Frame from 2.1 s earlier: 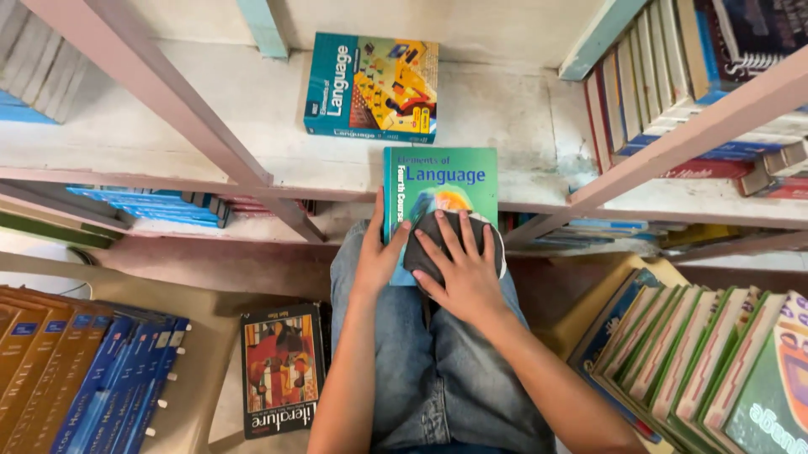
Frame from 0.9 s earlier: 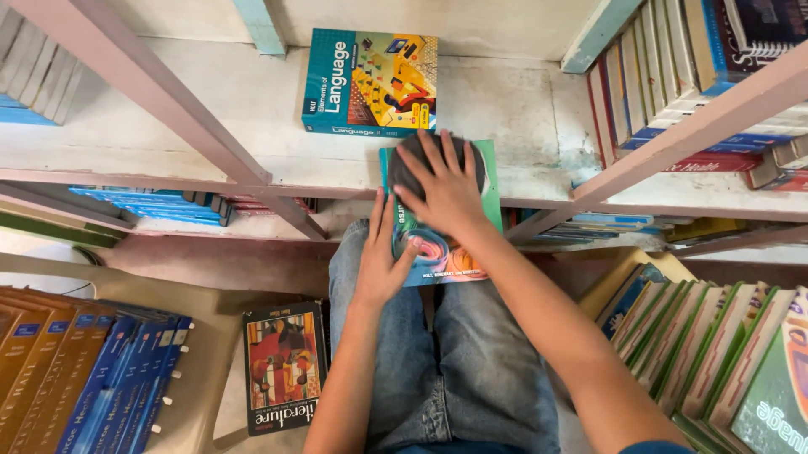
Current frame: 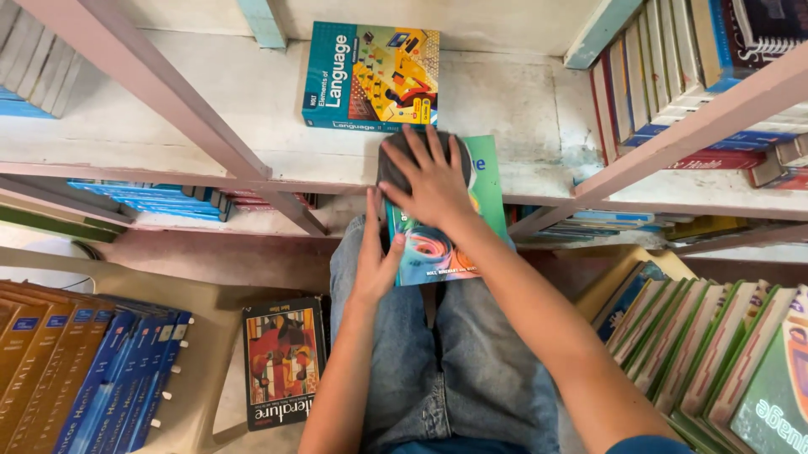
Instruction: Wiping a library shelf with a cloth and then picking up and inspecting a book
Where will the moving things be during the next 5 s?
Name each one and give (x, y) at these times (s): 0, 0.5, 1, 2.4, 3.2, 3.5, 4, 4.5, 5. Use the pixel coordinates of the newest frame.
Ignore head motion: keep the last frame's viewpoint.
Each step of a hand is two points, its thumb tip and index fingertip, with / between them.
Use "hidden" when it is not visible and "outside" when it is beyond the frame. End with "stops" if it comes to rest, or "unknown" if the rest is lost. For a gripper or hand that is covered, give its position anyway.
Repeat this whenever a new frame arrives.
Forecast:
green Elements of Language textbook: (446, 211) (444, 208) (447, 212) (444, 209) (451, 209) (469, 206) (486, 207) stops
round dark gray cloth: (424, 169) (431, 247) (425, 170) (440, 238) (479, 172) (498, 194) (503, 233) (509, 176) (508, 232)
left hand: (403, 233)/(371, 190) (403, 236)/(379, 190) (400, 234)/(384, 191) (393, 234)/(395, 195) (421, 218)/(408, 180) (438, 219)/(426, 180) (453, 216)/(446, 177) (469, 222)/(458, 181) (466, 216)/(461, 181)
right hand: (382, 186)/(381, 144) (396, 283)/(390, 235) (383, 190)/(383, 146) (398, 269)/(398, 223) (440, 184)/(452, 144) (464, 207)/(478, 165) (463, 248)/(478, 206) (470, 190)/(483, 148) (468, 247)/(484, 205)

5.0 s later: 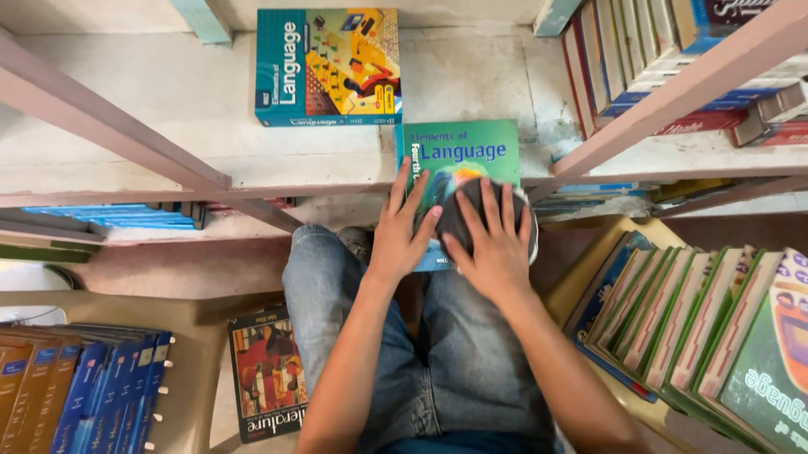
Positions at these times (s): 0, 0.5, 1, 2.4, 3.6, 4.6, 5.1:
round dark gray cloth: (486, 221) (478, 166) (468, 202) (451, 189) (460, 215) (493, 232) (485, 159)
left hand: (438, 209)/(431, 171) (439, 205)/(431, 169) (442, 210)/(416, 162) (420, 218)/(401, 169) (435, 254)/(410, 194) (445, 239)/(430, 197) (446, 239)/(431, 198)
right hand: (445, 240)/(459, 194) (435, 183)/(447, 137) (431, 224)/(434, 177) (410, 218)/(416, 162) (419, 234)/(425, 189) (452, 248)/(462, 205) (444, 173)/(456, 129)

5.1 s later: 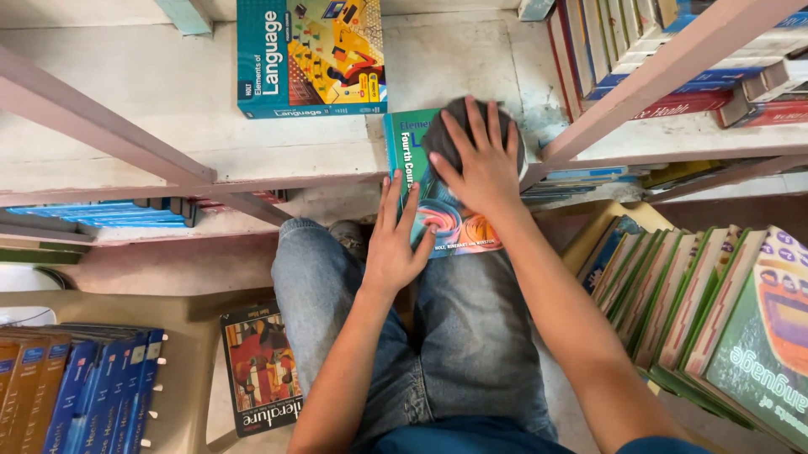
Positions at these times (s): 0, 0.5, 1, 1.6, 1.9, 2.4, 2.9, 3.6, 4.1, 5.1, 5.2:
green Elements of Language textbook: (449, 182) (454, 181) (454, 177) (449, 181) (452, 180) (452, 177) (455, 179) (450, 182) (439, 176) (431, 173) (432, 175)
round dark gray cloth: (473, 143) (481, 222) (435, 194) (475, 136) (489, 110) (474, 43) (469, 73) stops
left hand: (436, 224)/(419, 183) (433, 223)/(419, 184) (418, 233)/(382, 179) (421, 223)/(392, 177) (422, 220)/(389, 178) (424, 219)/(391, 180) (424, 218)/(387, 185) (378, 197)/(388, 199) (446, 232)/(432, 219) (440, 223)/(417, 207) (441, 222)/(413, 203)
right hand: (432, 158)/(443, 112) (442, 235)/(445, 195) (400, 218)/(388, 173) (440, 149)/(446, 108) (470, 115)/(475, 90) (462, 57)/(464, 33) (443, 93)/(447, 84) (466, 105)/(478, 118) (474, 108)/(485, 116) (471, 112)/(489, 116) (478, 108)/(491, 115)

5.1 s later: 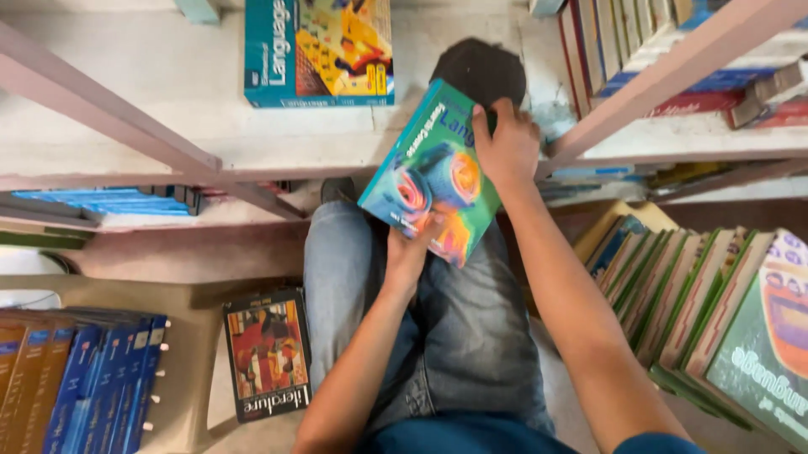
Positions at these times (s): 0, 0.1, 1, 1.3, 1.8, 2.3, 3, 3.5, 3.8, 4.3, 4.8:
green Elements of Language textbook: (436, 173) (436, 175) (425, 214) (425, 227) (427, 234) (430, 235) (435, 235) (429, 225) (434, 230) (435, 231) (437, 224)
round dark gray cloth: (478, 76) (478, 76) (478, 76) (478, 76) (477, 77) (492, 178) (475, 242) (369, 232) (416, 231) (497, 237) (385, 235)
left hand: (443, 222)/(420, 206) (444, 221)/(417, 203) (358, 211)/(348, 195) (350, 208)/(348, 215) (352, 217)/(349, 225) (355, 216)/(353, 224) (343, 216)/(358, 222) (292, 222)/(335, 212) (301, 221)/(353, 215) (307, 211)/(352, 215) (337, 205)/(352, 198)
right hand: (476, 113)/(494, 118) (484, 109)/(496, 116) (525, 221)/(503, 197) (564, 197)/(510, 204) (473, 114)/(479, 106) (535, 169)/(538, 170) (435, 235)/(456, 200) (323, 237)/(339, 200) (390, 255)/(376, 223) (480, 247)/(492, 197) (338, 248)/(366, 196)

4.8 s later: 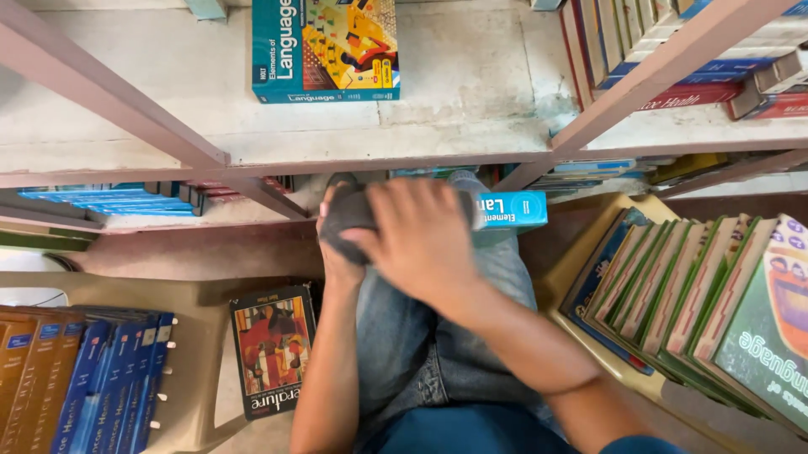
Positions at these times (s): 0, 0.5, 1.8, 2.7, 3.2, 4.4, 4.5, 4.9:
round dark gray cloth: (391, 221) (411, 221) (396, 226) (357, 218) (497, 212) (502, 217) (520, 198) (490, 109)
left hand: (344, 196)/(357, 192) (305, 220)/(357, 207) (327, 211)/(360, 211) (342, 210)/(344, 205) (336, 203)/(361, 207) (330, 209)/(357, 211) (330, 208)/(357, 208) (326, 210)/(353, 200)
right hand: (346, 234)/(373, 186) (367, 246)/(385, 188) (349, 274)/(352, 210) (302, 241)/(312, 185) (452, 230)/(471, 174) (492, 207)/(495, 183) (525, 179)/(517, 190) (481, 96)/(497, 60)

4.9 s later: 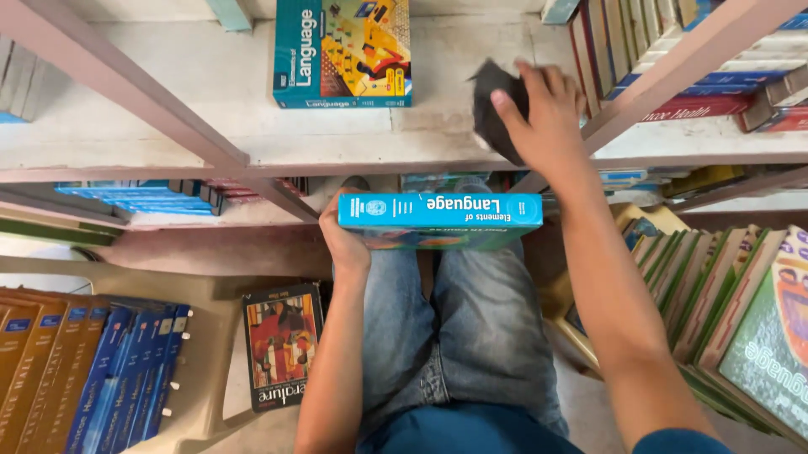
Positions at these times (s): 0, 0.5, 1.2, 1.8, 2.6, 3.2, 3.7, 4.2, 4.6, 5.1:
green Elements of Language textbook: (441, 218) (441, 222) (462, 259) (443, 225) (426, 203) (428, 197) stops
round dark gray cloth: (508, 112) (492, 125) (492, 125) (492, 125) (492, 125) (488, 123) (520, 108) (442, 203) (442, 217) (445, 161)
left hand: (343, 206)/(369, 197) (343, 210)/(370, 213) (352, 259)/(396, 252) (450, 329)/(454, 283) (447, 274)/(403, 228) (446, 270)/(405, 223) (447, 270)/(406, 221) (407, 245)/(382, 213) (398, 245)/(391, 215) (409, 241)/(391, 213)
right hand: (499, 99)/(516, 64) (562, 188)/(535, 170) (533, 304)/(477, 261) (512, 219)/(495, 210) (469, 182)/(474, 180) (501, 129)/(507, 126) (552, 104)/(553, 106) (450, 212)/(467, 175) (401, 255)/(396, 206) (408, 177)/(403, 139)

